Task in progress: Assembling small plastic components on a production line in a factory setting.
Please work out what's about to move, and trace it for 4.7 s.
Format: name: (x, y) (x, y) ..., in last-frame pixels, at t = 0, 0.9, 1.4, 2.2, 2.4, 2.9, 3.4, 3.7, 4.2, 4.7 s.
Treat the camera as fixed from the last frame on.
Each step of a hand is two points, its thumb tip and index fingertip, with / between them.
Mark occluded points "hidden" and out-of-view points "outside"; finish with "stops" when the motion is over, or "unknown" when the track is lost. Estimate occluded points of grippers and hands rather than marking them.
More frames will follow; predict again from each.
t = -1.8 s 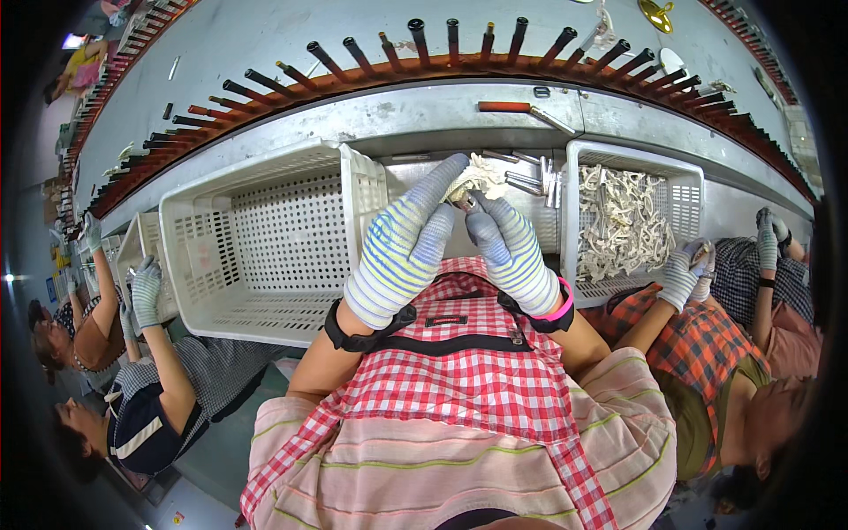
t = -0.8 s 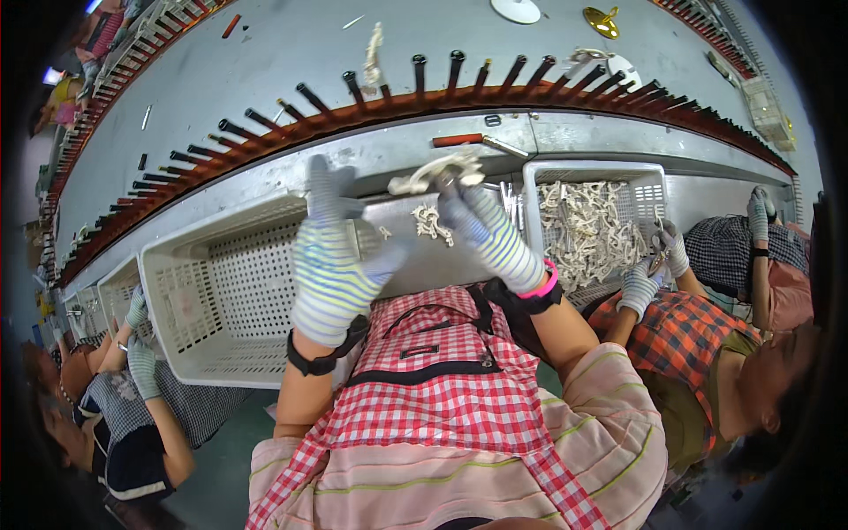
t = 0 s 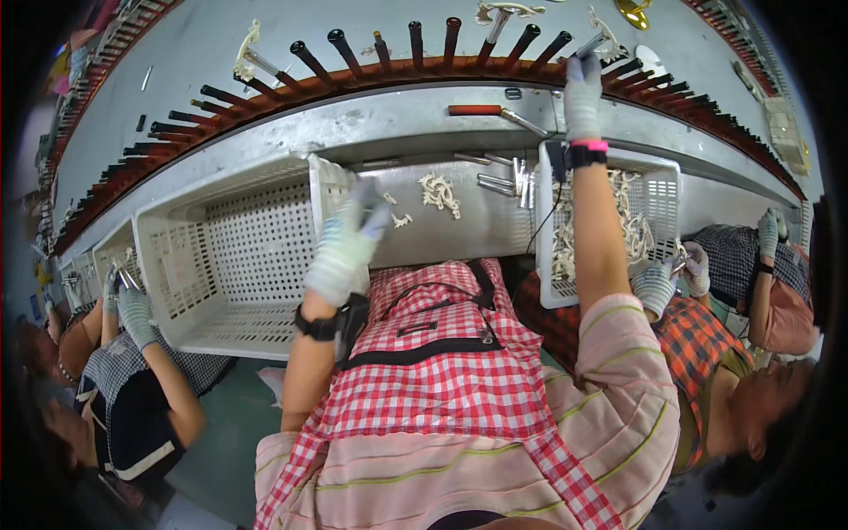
white ornate plastic piece: (603, 29) (447, 35) stops
metal tube clip: (588, 46) (437, 41) (437, 41) (437, 41) (437, 41) (437, 41) (437, 41) (437, 41) hidden hidden
white ornate plastic piece: (396, 212) (391, 203) (448, 184) (426, 183) (440, 181) (448, 183) (447, 180) (449, 181) (440, 183) (451, 193)
metal tube clip: hidden hidden (485, 184) (457, 215) (460, 207) (459, 209) (459, 212) (462, 213) (462, 214) (457, 222)
left hand: (388, 213)/(373, 185) (396, 214)/(386, 218) (441, 186)/(443, 172) (416, 217)/(415, 173) (423, 222)/(422, 172) (429, 225)/(431, 173) (432, 229)/(434, 179) (433, 224)/(432, 171) (424, 227)/(423, 177) (426, 243)/(427, 192)
right hand: (574, 63)/(575, 56) (457, 173)/(456, 165) (509, 199)/(509, 196) (482, 226)/(472, 207) (483, 220)/(471, 208) (479, 224)/(472, 207) (479, 223)/(466, 207) (483, 230)/(470, 210) (479, 236)/(479, 210) (471, 240)/(473, 215)

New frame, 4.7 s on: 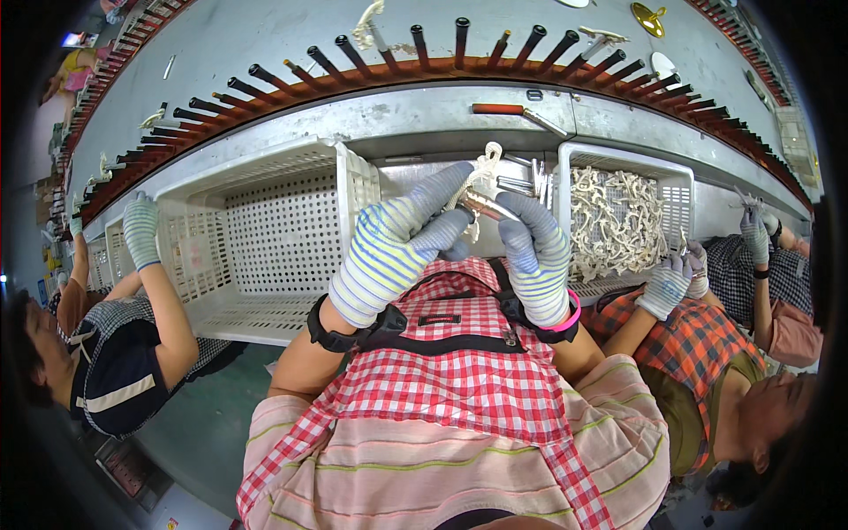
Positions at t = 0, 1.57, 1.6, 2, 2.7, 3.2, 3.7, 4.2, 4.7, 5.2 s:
white ornate plastic piece: (482, 180) (581, 33) (581, 33) (581, 33) (581, 33) (581, 33) (581, 33) (581, 33) (581, 33) hidden
metal tube clip: (489, 207) (566, 49) (566, 49) (566, 49) (566, 49) (566, 49) (566, 49) (566, 49) hidden hidden
white ornate plastic piece: hidden hidden hidden (457, 185) (447, 191) (443, 177) (485, 283) (466, 241) (438, 179) (458, 188)
metal tube clip: hidden hidden hidden hidden hidden (488, 162) (501, 207) (530, 155) (479, 212) (472, 217)
wide metal tube clip: hidden hidden hidden hidden hidden hidden (472, 232) (442, 208) (403, 178) (386, 173)
left hand: (461, 224)/(462, 176) (402, 210)/(377, 161) (404, 212)/(381, 165) (445, 211)/(444, 189) (433, 206)/(434, 198) (430, 193)/(432, 191) (462, 280)/(466, 271) (442, 223)/(451, 229) (421, 208)/(437, 200) (435, 225)/(434, 190)
right hand: (501, 226)/(504, 202) (534, 119)/(540, 110) (515, 143)/(521, 132) (474, 196)/(482, 193) (531, 180)/(542, 170) (515, 156)/(513, 159) (498, 183)/(487, 193) (579, 143)/(556, 139) (510, 220)/(499, 204) (492, 232)/(477, 212)

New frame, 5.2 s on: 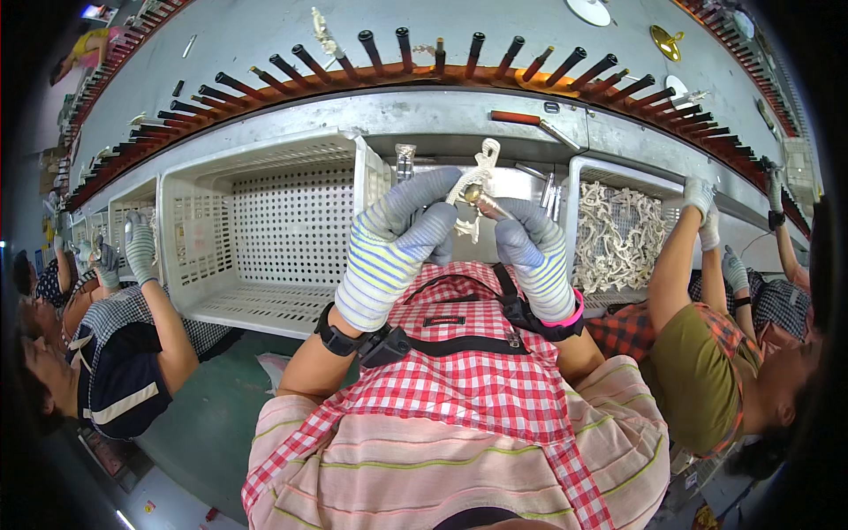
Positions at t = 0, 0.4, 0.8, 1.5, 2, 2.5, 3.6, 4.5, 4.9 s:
white ornate plastic piece: (477, 179) (484, 186) (490, 204) (496, 207) (503, 196) (615, 62) (415, 20) stops
metal tube clip: (490, 207) (487, 214) (489, 233) (491, 234) (499, 220) (609, 79) (423, 36) stops
wide metal tube clip: (404, 162) (412, 165) (415, 176) (429, 183) (436, 176) (377, 164) (418, 162) (417, 174) (451, 195)
left hand: (450, 216)/(451, 182) (453, 223)/(457, 187) (456, 235)/(464, 200) (462, 242)/(470, 209) (462, 237)/(475, 201) (411, 214)/(421, 172) (423, 207)/(438, 174) (433, 202)/(429, 190) (468, 218)/(462, 180)
right hand: (503, 228)/(489, 208) (513, 233)/(490, 213) (519, 244)/(490, 223) (515, 243)/(493, 230) (515, 225)/(494, 225) (588, 65)/(591, 51) (502, 176)/(497, 173) (495, 174)/(502, 162) (487, 184)/(493, 173)

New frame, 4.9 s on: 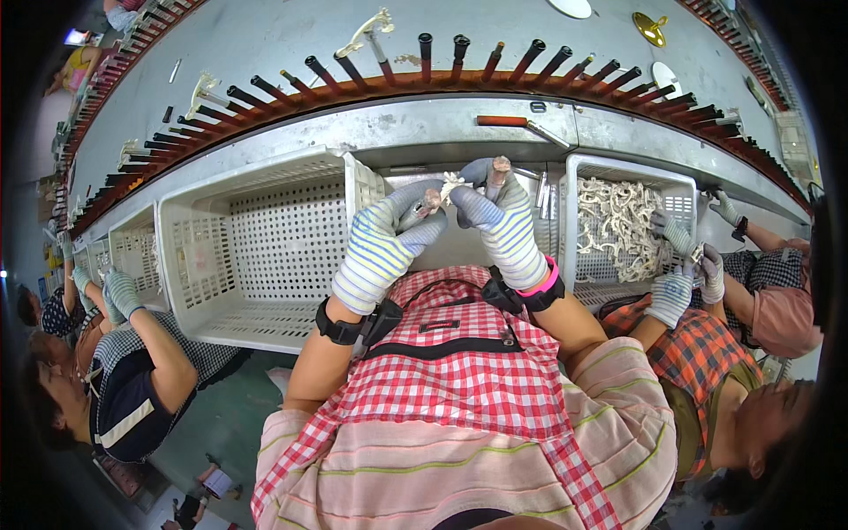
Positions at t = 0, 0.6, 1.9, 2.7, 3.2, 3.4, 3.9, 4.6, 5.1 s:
wide metal tube clip: (424, 205) (394, 208) (428, 234) (309, 218) (315, 206) (335, 207) (355, 207) (401, 173) (403, 172)
metal tube clip: (497, 176) (451, 210) (459, 217) (604, 50) (521, 48) stops
white ornate plastic piece: (452, 187) (438, 181) (463, 195) (614, 38) (530, 30) stops
white ornate plastic piece: hidden hidden hidden (457, 189) (457, 189) (457, 189) (457, 189) (440, 173) (433, 185)
white ornate plastic piece: hidden hidden hidden (474, 204) (474, 204) (474, 204) (465, 188) (453, 166) (484, 165)
left hand: (442, 228)/(435, 189) (422, 229)/(411, 179) (439, 246)/(442, 192) (319, 218)/(336, 193) (337, 222)/(341, 201) (359, 225)/(357, 204) (378, 228)/(381, 211) (415, 191)/(415, 174) (430, 184)/(434, 189)
right hand: (458, 191)/(465, 178) (454, 236)/(454, 213) (467, 231)/(467, 227) (596, 50)/(601, 41) (506, 163)/(507, 154) (515, 182)/(516, 169) (464, 200)/(466, 191) (445, 195)/(450, 191) (476, 193)/(478, 186)

